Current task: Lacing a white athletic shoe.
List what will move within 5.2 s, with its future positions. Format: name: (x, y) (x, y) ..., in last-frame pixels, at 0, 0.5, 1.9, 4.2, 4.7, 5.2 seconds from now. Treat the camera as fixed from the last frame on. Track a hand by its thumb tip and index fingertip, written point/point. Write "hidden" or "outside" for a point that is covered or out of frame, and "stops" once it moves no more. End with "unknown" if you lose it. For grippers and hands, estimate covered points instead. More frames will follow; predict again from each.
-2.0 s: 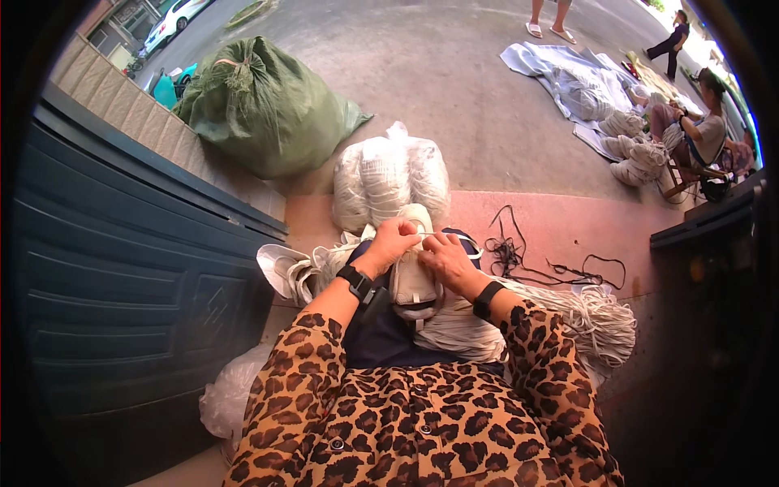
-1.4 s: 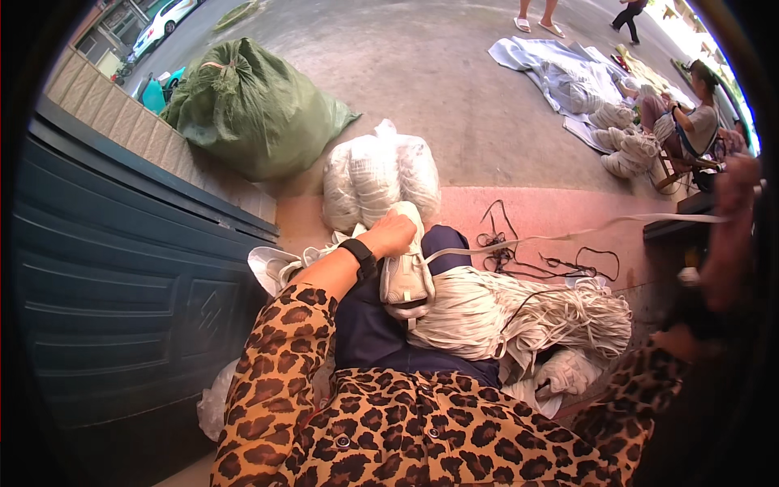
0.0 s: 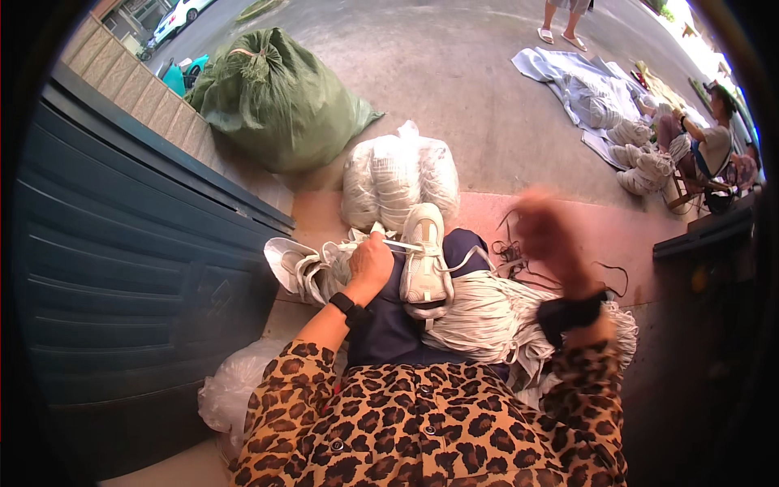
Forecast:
white shoelace: (417, 248) (419, 248) (427, 242) (483, 247) (483, 251) (561, 231)
left hand: (382, 244)/(379, 244) (384, 235)/(383, 231) (405, 198)/(405, 197) (427, 250)/(422, 249) (419, 251)/(420, 250) (459, 241)/(464, 245)
right hand: (539, 195)/(516, 201) (465, 233)/(472, 242) (453, 231)/(443, 246) unknown

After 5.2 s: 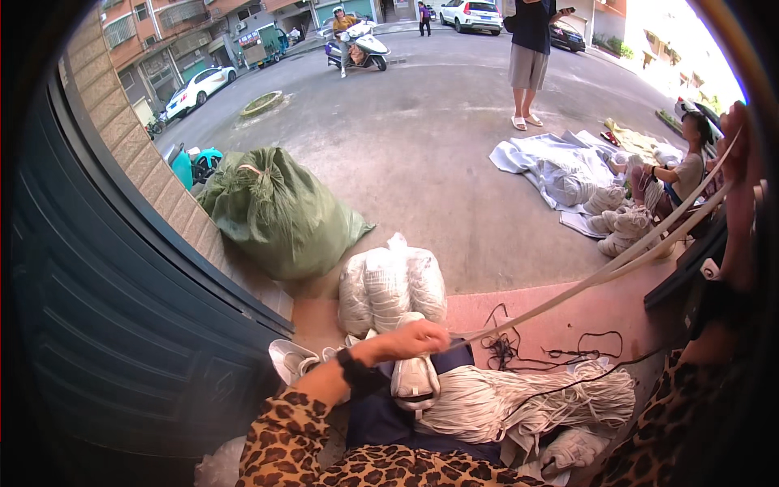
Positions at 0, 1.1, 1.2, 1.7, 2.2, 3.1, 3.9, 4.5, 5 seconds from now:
white shoelace: (499, 329) (414, 355) (414, 354) (409, 356) (412, 354) (414, 357) (427, 342) (485, 354) (417, 356)
left hand: (436, 343)/(441, 345) (396, 355)/(398, 354) (393, 358)/(396, 356) (389, 365)/(389, 364) (395, 364)/(393, 364) (402, 331)/(399, 336) (431, 332)/(429, 327) (426, 342)/(425, 342) (395, 349)/(397, 339)

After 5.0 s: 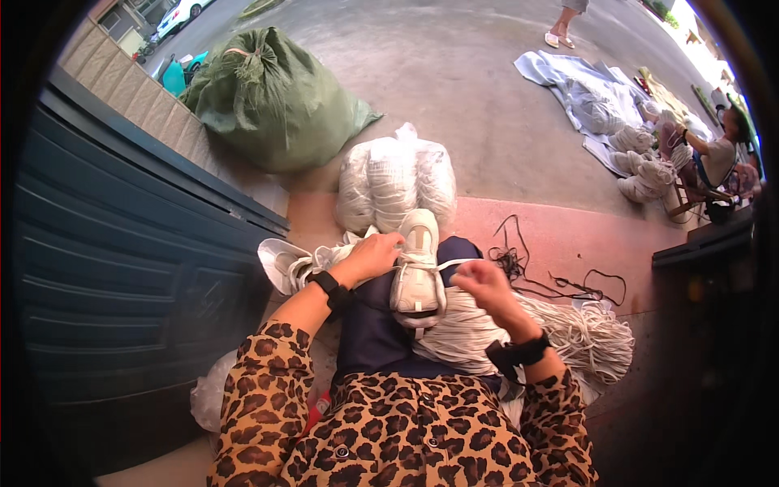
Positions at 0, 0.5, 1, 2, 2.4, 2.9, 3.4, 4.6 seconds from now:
left hand: (398, 252)/(402, 241) (395, 267)/(390, 269) (365, 245)/(366, 246) (166, 179)/(166, 189) (349, 247)/(351, 253) (389, 271)/(392, 263) (390, 272)/(388, 271) (421, 274)/(416, 269)
right hand: (460, 277)/(465, 277) (407, 276)/(413, 277) (469, 256)/(477, 271) (700, 261)/(698, 261) (454, 288)/(452, 289) (447, 277)/(446, 271) (441, 278)/(440, 273) (433, 283)/(433, 276)

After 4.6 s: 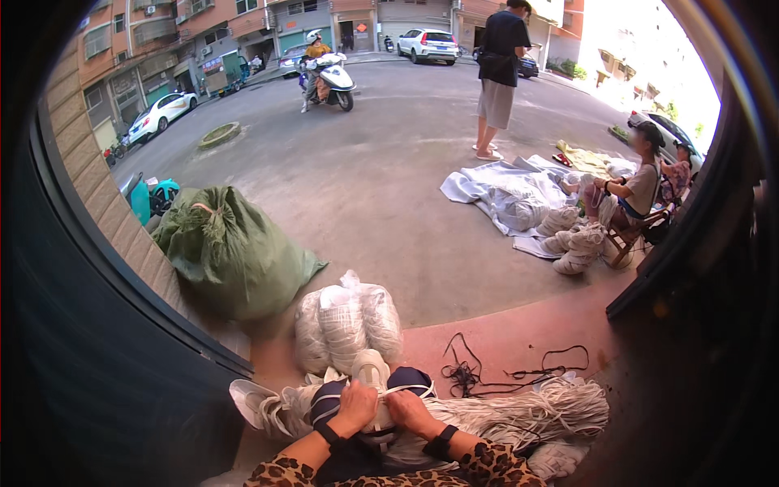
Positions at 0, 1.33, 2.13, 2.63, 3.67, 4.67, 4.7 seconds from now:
white shoelace: (383, 392) (370, 393) (368, 393) (390, 397) (363, 395) (368, 390) (368, 390)
left hand: (376, 401)/(372, 397) (356, 388)/(357, 383) (342, 390)/(348, 383) (367, 398)/(368, 399) (287, 372)/(280, 355) (369, 405)/(364, 401) (369, 405)/(364, 401)
right hand: (389, 407)/(387, 401) (375, 405)/(376, 403) (430, 376)/(435, 387) unknown

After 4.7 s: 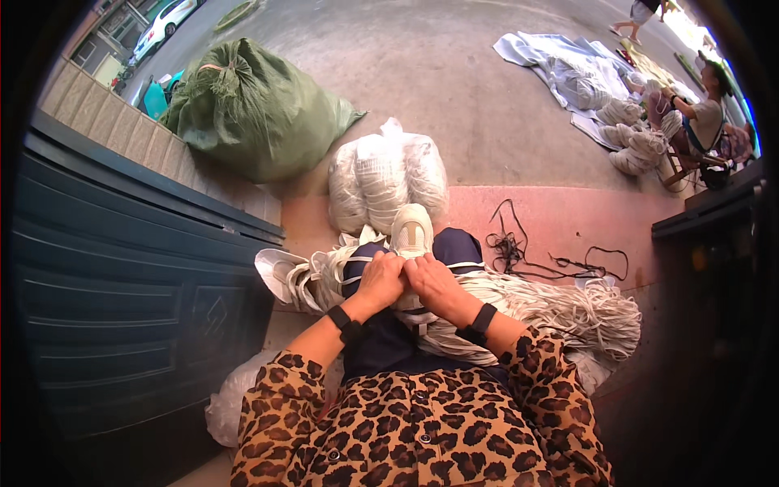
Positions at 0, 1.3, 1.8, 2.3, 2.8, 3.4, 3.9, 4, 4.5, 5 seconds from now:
left hand: (410, 275)/(404, 269) (401, 273)/(404, 270) (401, 270)/(394, 271) (410, 273)/(403, 271) (410, 270)/(413, 264) stops
right hand: (422, 276)/(413, 268) (428, 263)/(425, 270) (427, 263)/(423, 270) (424, 266)/(421, 274) (421, 268)/(417, 273) (420, 264)/(417, 276) (413, 252)/(412, 251) (408, 250)/(410, 246) (428, 286)/(431, 284) (423, 274)/(431, 275)

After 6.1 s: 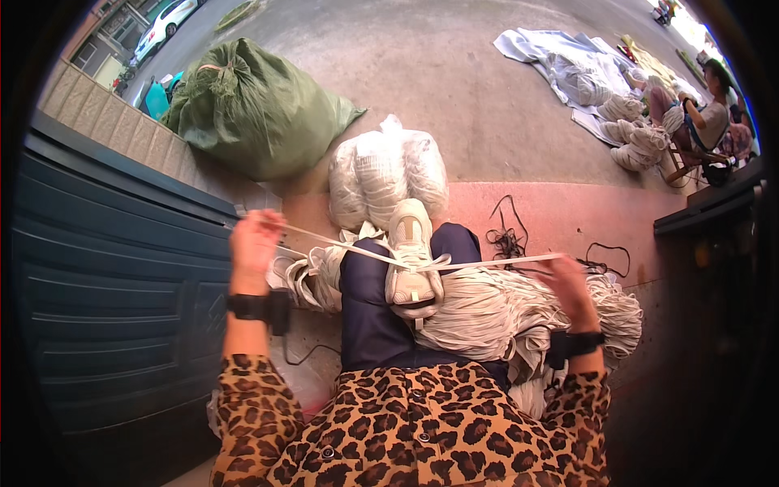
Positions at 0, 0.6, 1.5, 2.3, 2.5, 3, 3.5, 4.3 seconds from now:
white shoelace: (414, 264) (413, 266) (422, 262) (420, 255) (407, 260) (401, 265) (393, 266) (411, 260)
left hand: (254, 213)/(259, 217) (342, 248)/(349, 250) (419, 261)/(415, 259) (408, 256)/(410, 250) (391, 253)/(385, 257) (366, 277)/(366, 273) (180, 195)/(185, 197) (387, 273)/(385, 271)
right hand: (563, 272)/(557, 266) (462, 266)/(460, 260) (432, 270)/(433, 258) (424, 260)/(420, 252) (423, 260)/(421, 253) (425, 264)/(426, 251) (437, 283)/(437, 284) (436, 274)/(437, 269)

